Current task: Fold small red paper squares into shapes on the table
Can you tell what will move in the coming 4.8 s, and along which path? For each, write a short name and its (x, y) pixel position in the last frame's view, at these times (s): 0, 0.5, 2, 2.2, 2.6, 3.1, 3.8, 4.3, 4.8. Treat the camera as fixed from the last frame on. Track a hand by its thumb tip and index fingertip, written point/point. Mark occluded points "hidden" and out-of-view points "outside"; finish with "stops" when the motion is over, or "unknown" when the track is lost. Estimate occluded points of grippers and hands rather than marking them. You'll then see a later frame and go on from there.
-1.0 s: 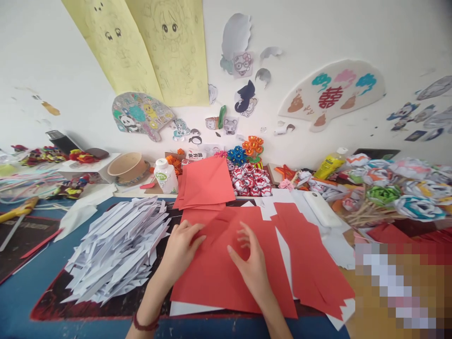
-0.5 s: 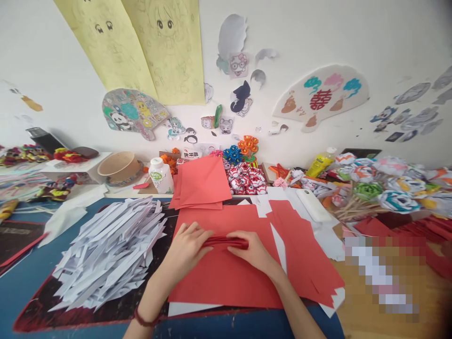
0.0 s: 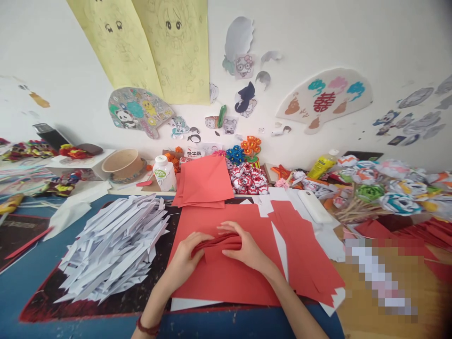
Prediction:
stack of small red paper pieces: (222, 246) (223, 241) stops
left hand: (204, 249)/(216, 241) (208, 248)/(213, 230) (210, 230)/(211, 231) (210, 228)/(209, 233) (204, 226)/(205, 231) (208, 229)/(208, 234) (205, 230)/(207, 234) (209, 232)/(209, 232) (204, 229)/(208, 230)
right hand: (224, 251)/(222, 225) (229, 244)/(225, 230) (226, 239)/(222, 235) stops

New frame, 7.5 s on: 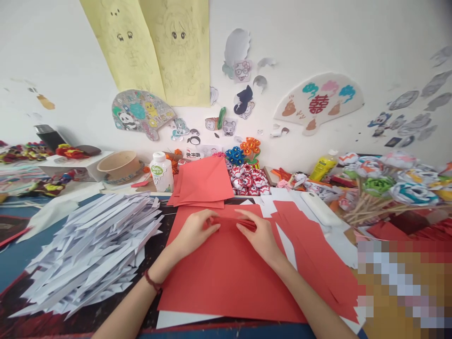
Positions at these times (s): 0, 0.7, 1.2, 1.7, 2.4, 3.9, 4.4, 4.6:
stack of small red paper pieces: (228, 223) (230, 218) (223, 221) (191, 228) stops
creased red paper square: (206, 179) (206, 179) (206, 179) (206, 179) (205, 180) (251, 250) (241, 257) (243, 256)
left hand: (219, 225)/(220, 219) (217, 225)/(225, 210) (213, 219)/(218, 219) (202, 202)/(203, 198) (202, 199)/(202, 199) (251, 310)/(258, 287) (224, 308)/(238, 295) (218, 296)/(231, 286)

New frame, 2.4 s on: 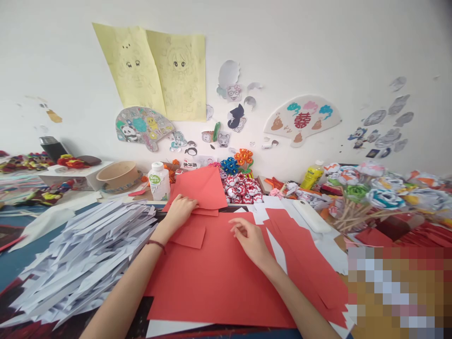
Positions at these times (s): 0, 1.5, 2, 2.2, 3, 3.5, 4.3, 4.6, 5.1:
creased red paper square: (201, 188) (238, 253) (231, 259) (232, 258) (240, 275) (244, 265) (235, 299) (233, 283) (234, 282)
left hand: (197, 206)/(196, 207) (239, 309)/(246, 287) (213, 308)/(227, 297) (208, 297)/(221, 290) (210, 284)/(211, 258) (225, 269)/(213, 233) (198, 303)/(188, 328) (200, 283)/(191, 288) (225, 306)/(232, 285)

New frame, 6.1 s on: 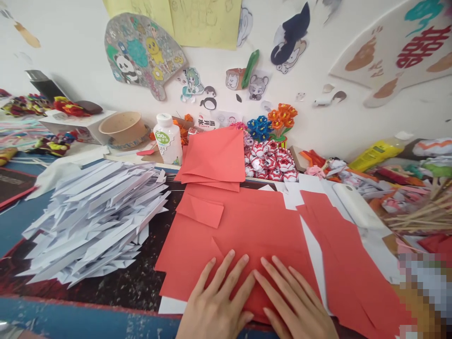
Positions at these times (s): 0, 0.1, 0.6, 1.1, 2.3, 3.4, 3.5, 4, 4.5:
creased red paper square: (258, 275) (258, 275) (254, 275) (253, 275) (253, 275) (250, 281) (250, 283) (249, 283) (259, 291)
left hand: (253, 308)/(257, 272) (253, 308)/(249, 264) (247, 306)/(228, 253) (249, 307)/(228, 253) (245, 301)/(229, 252) outside/(216, 309) outside/(213, 308) (215, 335)/(233, 310) (218, 338)/(234, 315)
right hand: (275, 303)/(262, 274) (269, 302)/(256, 272) (269, 298)/(257, 269) (268, 297)/(256, 268) (268, 296)/(255, 266) (275, 300)/(256, 269) (270, 300)/(256, 268) (254, 302)/(255, 267) (317, 316)/(294, 275)

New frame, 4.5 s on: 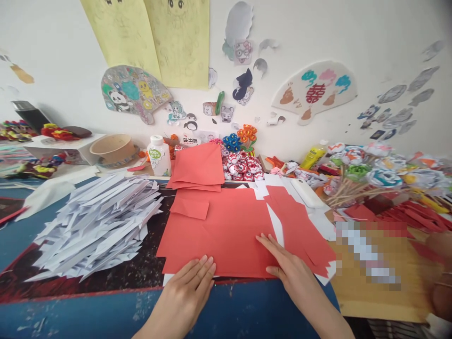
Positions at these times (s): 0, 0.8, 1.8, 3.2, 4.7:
creased red paper square: (237, 250) (248, 250) (234, 203) (231, 201) (234, 179)
left hand: (211, 282)/(221, 267) (233, 240)/(236, 237) (230, 195)/(227, 199) (225, 190)/(226, 193) (226, 183)/(223, 171)
right hand: (276, 261)/(259, 236) (265, 239)/(254, 232) (240, 191)/(234, 197) (236, 192)/(235, 195) (239, 183)/(238, 191)

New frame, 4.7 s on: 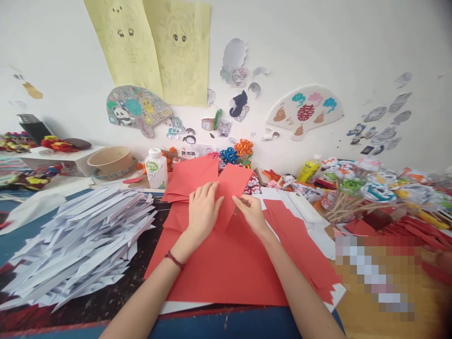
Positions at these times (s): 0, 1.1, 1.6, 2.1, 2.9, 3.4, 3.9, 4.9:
creased red paper square: (230, 193) (235, 194) (233, 202) (229, 244) (225, 247) (228, 245) (229, 233) (228, 227)
left hand: (222, 197)/(219, 184) (212, 192)/(213, 190) (215, 198)/(214, 201) (216, 196)/(222, 186) (226, 199)/(228, 202) (227, 196)/(228, 199) (212, 194)/(206, 196) (209, 200)/(206, 207)

